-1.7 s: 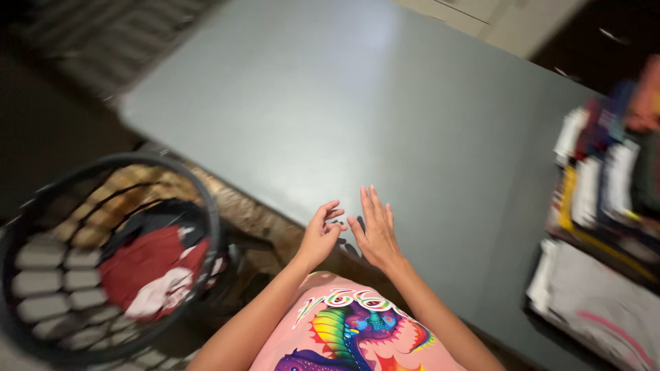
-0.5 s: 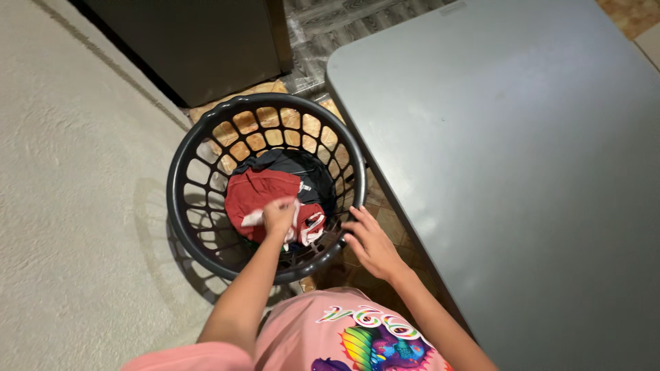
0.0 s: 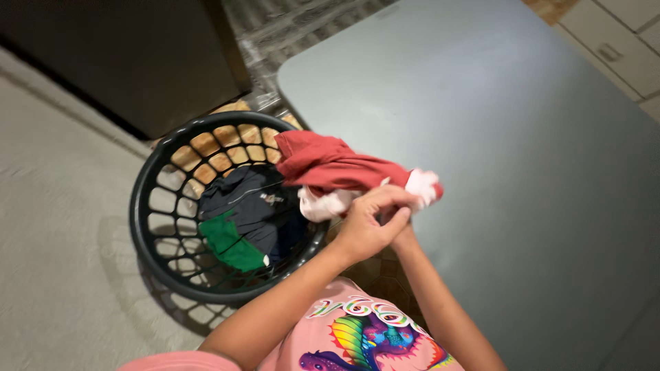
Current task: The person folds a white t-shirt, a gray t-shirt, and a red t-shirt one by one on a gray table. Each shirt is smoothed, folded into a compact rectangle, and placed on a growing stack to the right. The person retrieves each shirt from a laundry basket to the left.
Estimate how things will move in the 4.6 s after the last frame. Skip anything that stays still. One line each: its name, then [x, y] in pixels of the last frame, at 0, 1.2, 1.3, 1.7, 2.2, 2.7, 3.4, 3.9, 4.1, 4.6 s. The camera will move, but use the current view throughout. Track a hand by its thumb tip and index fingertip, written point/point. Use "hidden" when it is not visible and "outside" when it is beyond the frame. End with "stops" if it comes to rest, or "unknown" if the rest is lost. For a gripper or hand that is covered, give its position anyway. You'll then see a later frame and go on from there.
red t-shirt with pale pink sleeves: [345, 173] [608, 249] [565, 235] [548, 223] [527, 226] [521, 261] [556, 273] [545, 280] [538, 278] [558, 292]
left hand: [405, 216]/[413, 198] [451, 173]/[483, 177] [439, 194]/[464, 204] [440, 230]/[453, 231] [411, 215]/[422, 214] [453, 260]/[466, 212] [555, 342]/[600, 281] [532, 254]/[540, 245] [497, 282]/[514, 253] [510, 272]/[518, 265]
right hand: [379, 201]/[379, 188] outside [544, 231]/[544, 223] [454, 261]/[459, 259] [475, 260]/[474, 254] [572, 299]/[570, 287] [608, 322]/[605, 315] [500, 300]/[541, 279] [540, 282]/[545, 269] [551, 298]/[559, 274]

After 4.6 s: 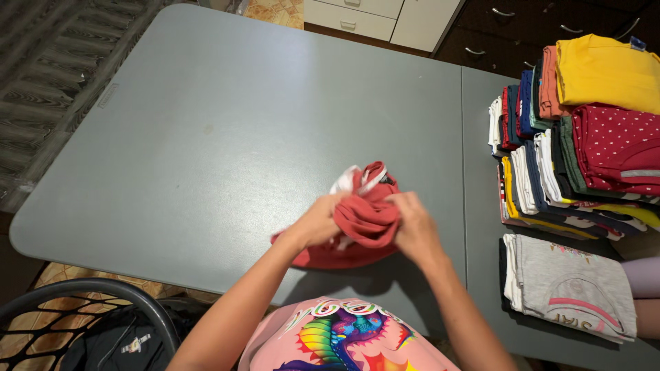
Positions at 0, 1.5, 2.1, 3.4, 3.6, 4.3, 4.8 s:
red t-shirt with pale pink sleeves: [359, 221] [340, 231] [335, 223] [362, 222] [363, 220] [368, 224] [373, 228]
left hand: [355, 220]/[360, 211] [296, 189]/[339, 192] [281, 202]/[304, 207] [319, 224]/[325, 214] [307, 217]/[326, 207] [333, 222]/[347, 222] [347, 233]/[360, 235]
right hand: [397, 216]/[387, 197] [380, 230]/[365, 225] [428, 207]/[418, 212] [365, 218]/[367, 207] [371, 215]/[382, 204] [383, 217]/[381, 223] [371, 234]/[370, 216]

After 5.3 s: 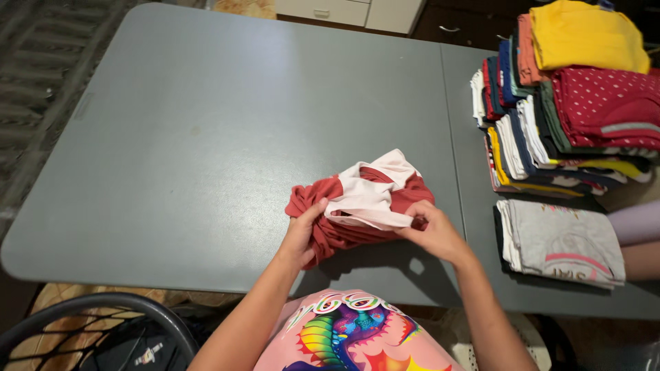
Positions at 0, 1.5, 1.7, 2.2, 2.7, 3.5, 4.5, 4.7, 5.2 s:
red t-shirt with pale pink sleeves: [361, 209] [336, 217] [326, 176] [308, 152] [318, 156] [322, 189] [332, 185] [330, 192] [333, 172]
left hand: [324, 200]/[331, 192] [289, 222]/[293, 204] [240, 221]/[249, 207] [257, 223]/[247, 208] [314, 208]/[312, 210] [210, 203]/[217, 195] [247, 227]/[242, 226] [222, 235]/[213, 229] [261, 151]/[263, 144]
right hand: [401, 229]/[407, 222] [369, 154]/[367, 166] [361, 79]/[355, 71] [288, 214]/[287, 193] [366, 174]/[367, 175] [414, 206]/[413, 201] [444, 227]/[447, 216] [462, 239]/[469, 224] [410, 150]/[399, 149]

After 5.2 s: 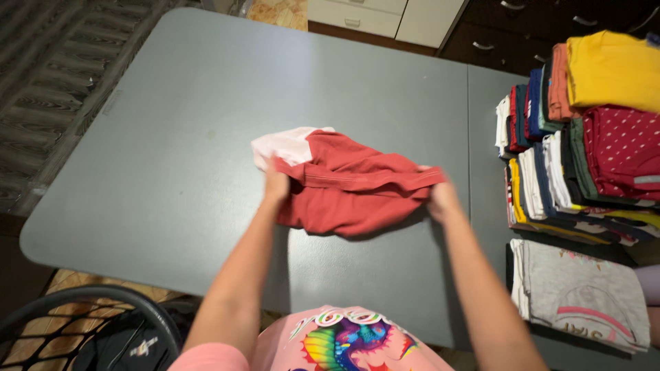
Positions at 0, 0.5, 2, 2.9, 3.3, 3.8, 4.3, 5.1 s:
red t-shirt with pale pink sleeves: [349, 185] [357, 280] [359, 180] [371, 177] [373, 185] [362, 203] [350, 207] [347, 214]
left hand: [279, 158]/[282, 151] [342, 271]/[359, 271] [389, 276]/[398, 276] [256, 215]/[249, 214] [281, 219]/[275, 218] [249, 270]/[258, 265] [254, 205]/[236, 193] [233, 198]/[223, 184]
right hand: [430, 170]/[418, 168] [395, 260]/[375, 266] [457, 175]/[488, 151] [421, 240]/[433, 223] [293, 250]/[304, 236] [298, 275]/[299, 274] [393, 202]/[394, 198] [436, 250]/[445, 235]

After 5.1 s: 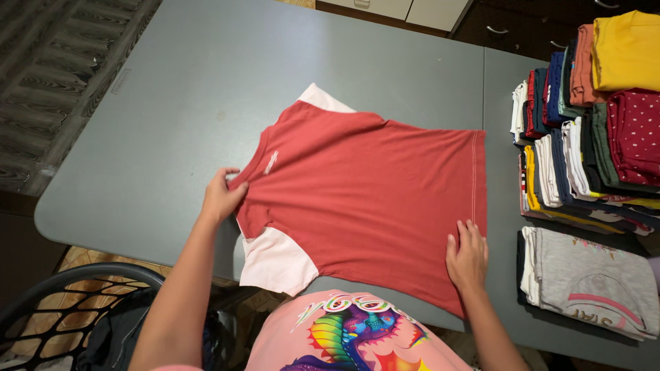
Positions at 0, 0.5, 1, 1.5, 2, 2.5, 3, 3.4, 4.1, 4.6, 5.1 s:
red t-shirt with pale pink sleeves: [361, 201] [364, 216] [363, 211] [361, 210] [363, 215] [367, 218] [368, 210] [364, 206] [364, 208] stops
left hand: [247, 184]/[236, 170] [247, 194]/[237, 174] [312, 167]/[300, 148] [325, 162]/[312, 146] [319, 164]/[310, 146] [321, 161]/[312, 144] [319, 159]/[306, 136] [322, 161]/[298, 135] [363, 145]/[327, 107] [348, 126]/[324, 101] [290, 132]/[268, 113]
right hand: [451, 237]/[460, 222] [443, 216]/[446, 219] [339, 134]/[347, 124] [327, 165]/[328, 165] [295, 147]/[305, 140] [307, 128]/[305, 134] [334, 99]/[331, 103] [344, 96]/[343, 103] [369, 119]/[368, 112] [444, 157]/[458, 140] [478, 153]/[496, 149]

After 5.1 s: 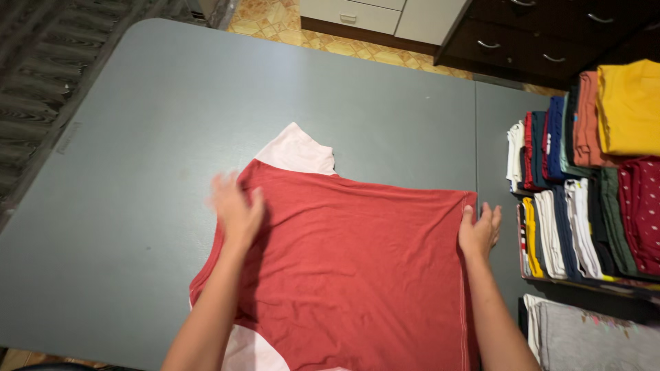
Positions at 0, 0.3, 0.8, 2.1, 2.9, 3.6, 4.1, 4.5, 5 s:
red t-shirt with pale pink sleeves: [345, 268] [343, 271] [348, 277] [348, 267] [353, 262] [338, 262] [337, 258] [334, 260] [333, 262]
left hand: [257, 192]/[233, 172] [233, 229]/[207, 216] [224, 214]/[205, 207] [323, 165]/[329, 160] [277, 194]/[262, 167] [230, 262]/[204, 241] [222, 252]/[207, 246] [212, 248]/[196, 241] [211, 259]/[200, 262]
right hand: [466, 208]/[486, 202] [455, 204]/[473, 196] [468, 202]/[476, 202] [472, 191]/[476, 187] [434, 200]/[448, 182] [450, 277]/[472, 262] [456, 258]/[471, 256] [455, 256]/[469, 253] [452, 259]/[462, 254]

